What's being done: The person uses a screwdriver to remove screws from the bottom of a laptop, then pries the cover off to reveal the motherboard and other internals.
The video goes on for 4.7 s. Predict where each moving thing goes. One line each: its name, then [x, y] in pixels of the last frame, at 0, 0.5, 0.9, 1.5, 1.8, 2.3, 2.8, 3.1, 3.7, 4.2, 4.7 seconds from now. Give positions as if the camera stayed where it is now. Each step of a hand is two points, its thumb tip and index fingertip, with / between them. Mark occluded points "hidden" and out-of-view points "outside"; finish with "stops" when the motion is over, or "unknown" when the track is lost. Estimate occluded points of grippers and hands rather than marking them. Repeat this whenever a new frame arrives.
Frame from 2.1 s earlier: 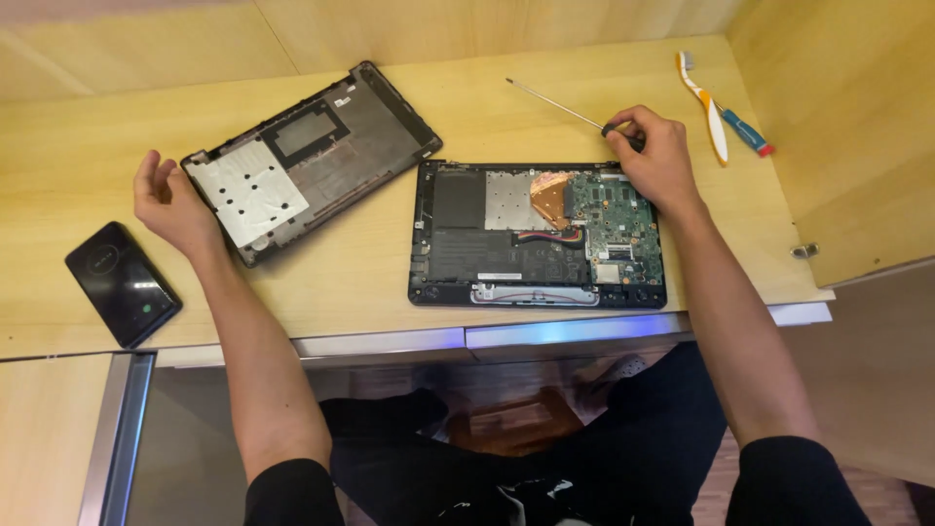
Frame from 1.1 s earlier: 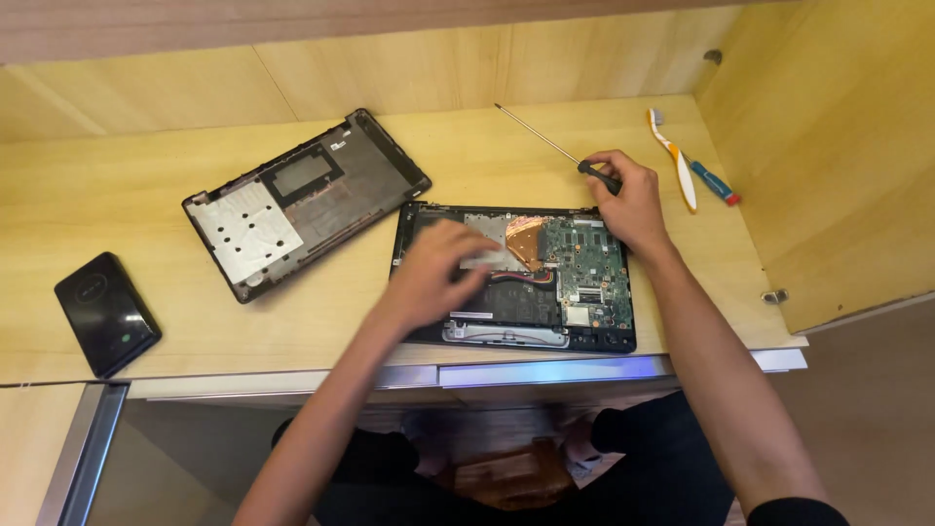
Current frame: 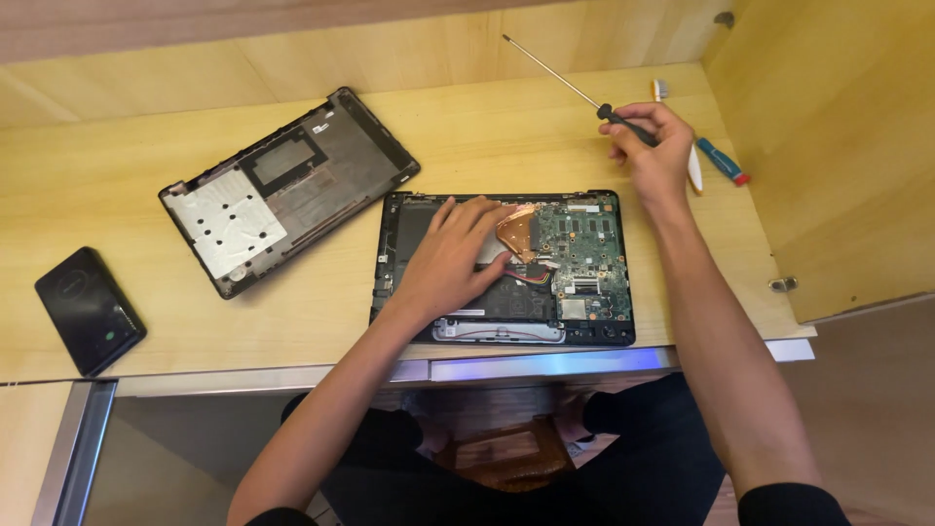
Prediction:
long black-handled screwdriver: [600, 110] [621, 92] [644, 117] [619, 96] [617, 109] [615, 131] [625, 105] [631, 112] [630, 110] [633, 108] [629, 121]
left hand: [503, 260]/[510, 214] [505, 199]/[494, 137] [550, 133]/[549, 106] [603, 175]/[611, 163] [600, 175]/[609, 161] [594, 178]/[605, 166] [597, 181]/[610, 169] [599, 179]/[613, 163] [597, 183]/[613, 169] stops
right hand: [606, 130]/[613, 116] [639, 98]/[640, 99] [661, 98]/[665, 100] [579, 126]/[580, 104] [591, 139]/[599, 142] [594, 132]/[594, 140] [596, 134]/[597, 139] [604, 129]/[605, 132] [604, 131]/[604, 139] stops

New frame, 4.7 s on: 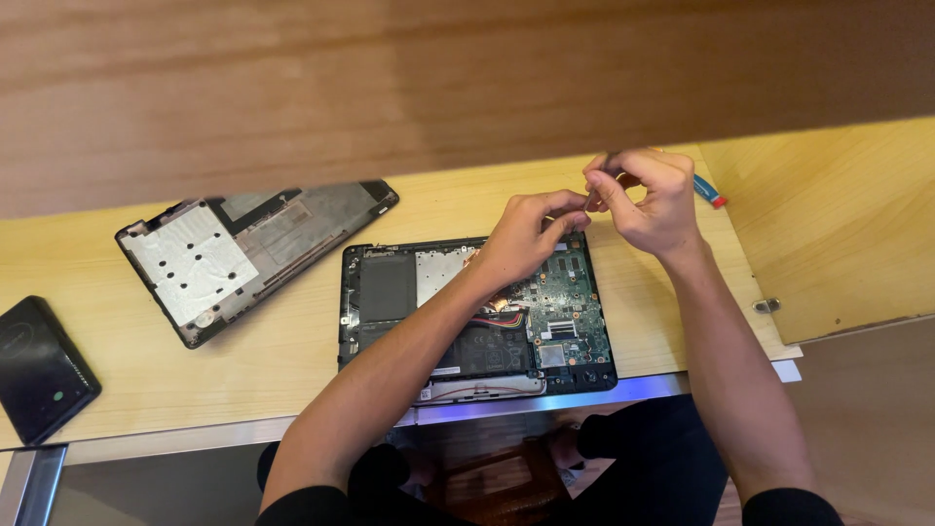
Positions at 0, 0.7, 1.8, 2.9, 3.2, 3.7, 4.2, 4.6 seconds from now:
long black-handled screwdriver: [612, 159] [616, 145] [611, 136] [604, 144] [608, 138] [617, 142] [640, 137] [671, 128]
left hand: [584, 215]/[597, 206] [584, 215]/[594, 210] [583, 221]/[591, 203] [582, 227]/[580, 216] [582, 223]/[590, 216] [583, 229]/[589, 215] [583, 225]/[591, 209] [572, 224]/[584, 205]
right hand: [589, 168]/[592, 179] [586, 178]/[585, 182] [583, 188]/[585, 180] [577, 192]/[581, 188] [581, 193]/[581, 182] [578, 195]/[583, 182] [588, 194]/[584, 175] [596, 176]/[596, 162]

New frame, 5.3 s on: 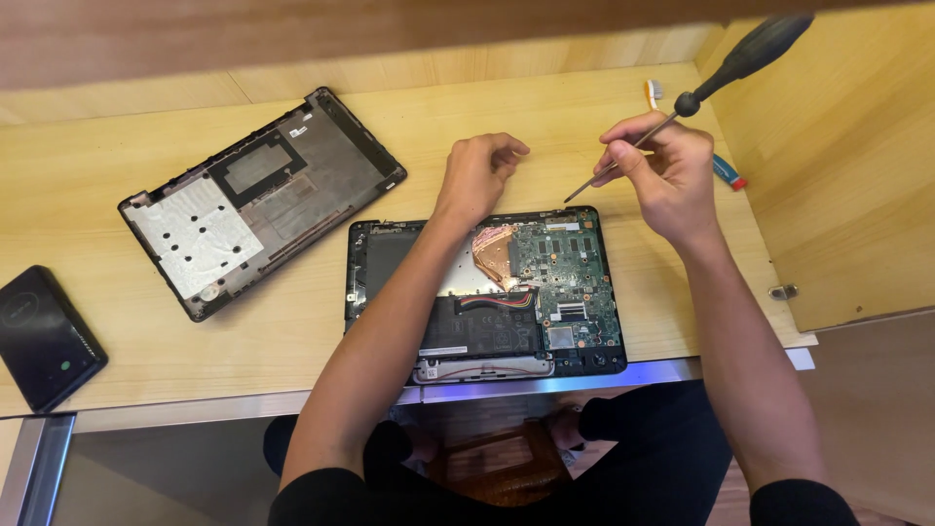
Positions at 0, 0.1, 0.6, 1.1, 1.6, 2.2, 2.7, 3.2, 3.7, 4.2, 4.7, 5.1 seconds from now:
long black-handled screwdriver: [687, 105] [678, 109] [656, 118] [565, 160] [556, 185] [565, 189] [576, 181] [579, 178] [571, 197] [569, 204] [543, 182] [570, 168]
left hand: [511, 170]/[526, 153] [510, 171]/[526, 153] [512, 147]/[522, 125] [551, 266]/[556, 255] [543, 274]/[543, 263] [543, 272]/[544, 262] [547, 274]/[546, 262] [549, 273]/[546, 261] [543, 268]/[549, 259] [547, 274]/[544, 265] [553, 275]/[535, 258] [547, 266]/[547, 259]
right hand: [610, 143]/[603, 141] [605, 146]/[597, 146] [588, 157]/[577, 154] [522, 218]/[516, 205] [525, 229]/[515, 215] [529, 228]/[518, 216] [532, 223]/[521, 217] [536, 220]/[521, 209] [529, 248]/[514, 223] [532, 252]/[511, 221] [526, 241]/[505, 226] [539, 238]/[529, 222]

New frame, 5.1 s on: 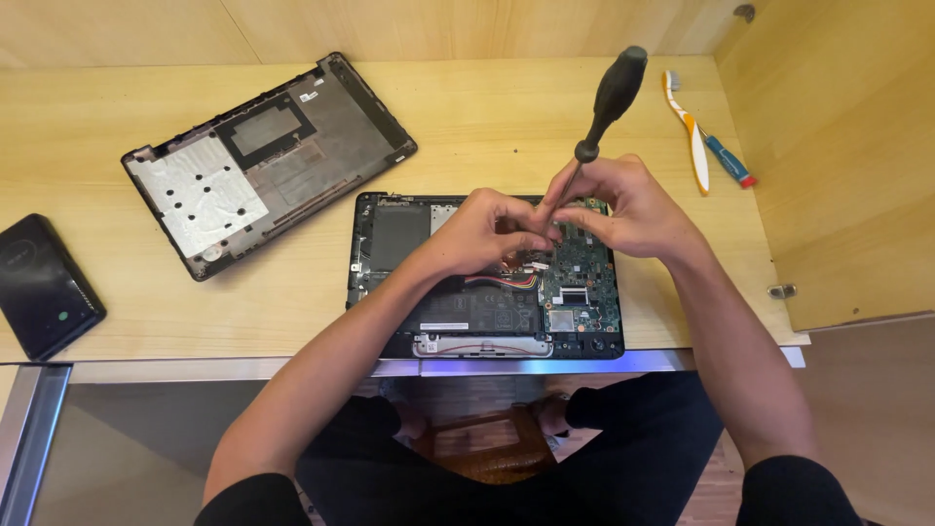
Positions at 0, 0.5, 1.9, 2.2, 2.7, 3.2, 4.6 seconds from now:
long black-handled screwdriver: [586, 152] [558, 186] [570, 168] [579, 166] [649, 138] [729, 94] [768, 182]
left hand: [553, 251]/[554, 244] [552, 263]/[541, 245] [537, 246]/[548, 243] [547, 251]/[556, 241] [518, 224]/[553, 213] [518, 185]/[531, 160] [495, 146]/[519, 136]
right hand: [548, 221]/[540, 205] [537, 231]/[536, 227] [544, 226]/[528, 213] [541, 217]/[526, 206] [565, 194]/[560, 177] [618, 131]/[616, 121] [710, 182]/[692, 177]

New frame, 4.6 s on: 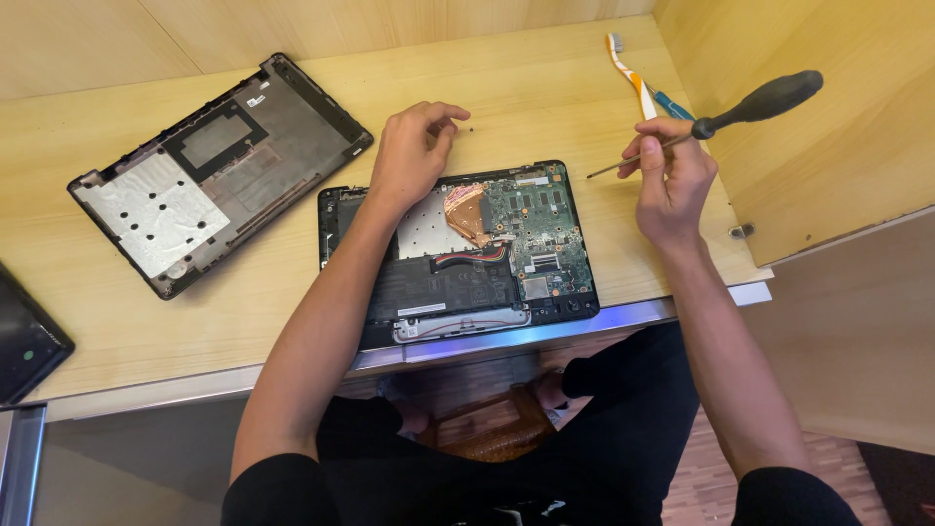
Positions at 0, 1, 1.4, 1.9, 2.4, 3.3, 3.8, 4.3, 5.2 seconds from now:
long black-handled screwdriver: [703, 129] [672, 245] [665, 237] [660, 232] [664, 264] [665, 234] [671, 242] [669, 231] [670, 225]
left hand: [445, 130]/[466, 117] [601, 290]/[605, 283] [595, 290]/[598, 283] [597, 291]/[612, 286] [598, 296]/[588, 293] [594, 291]/[597, 285] stops
right hand: [649, 136]/[633, 134] [624, 253]/[614, 271] [617, 248]/[611, 268] [605, 264]/[596, 268] [607, 282]/[580, 272] [590, 277]/[597, 260] [586, 281]/[593, 272] [597, 277]/[591, 273] [642, 278]/[646, 239]

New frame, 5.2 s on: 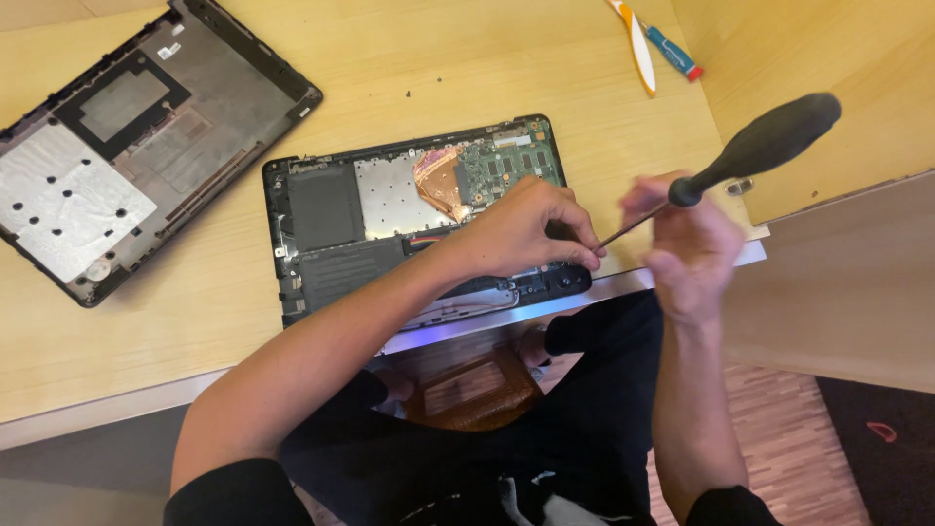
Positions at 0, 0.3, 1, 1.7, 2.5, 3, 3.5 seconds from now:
long black-handled screwdriver: [684, 193] [688, 223] [669, 220] [672, 225] [672, 221] [679, 224] [663, 223]
left hand: [602, 271]/[601, 258] [611, 277]/[605, 269] [608, 277]/[602, 265] [607, 277]/[613, 267] [606, 278]/[601, 267] [602, 272]/[620, 264] [601, 278]/[604, 254]
right hand: [653, 256]/[657, 211] [679, 193]/[723, 167] [660, 217]/[721, 174] [673, 203]/[709, 175] [626, 224]/[640, 199] [635, 234]/[658, 208] [622, 231]/[640, 231]

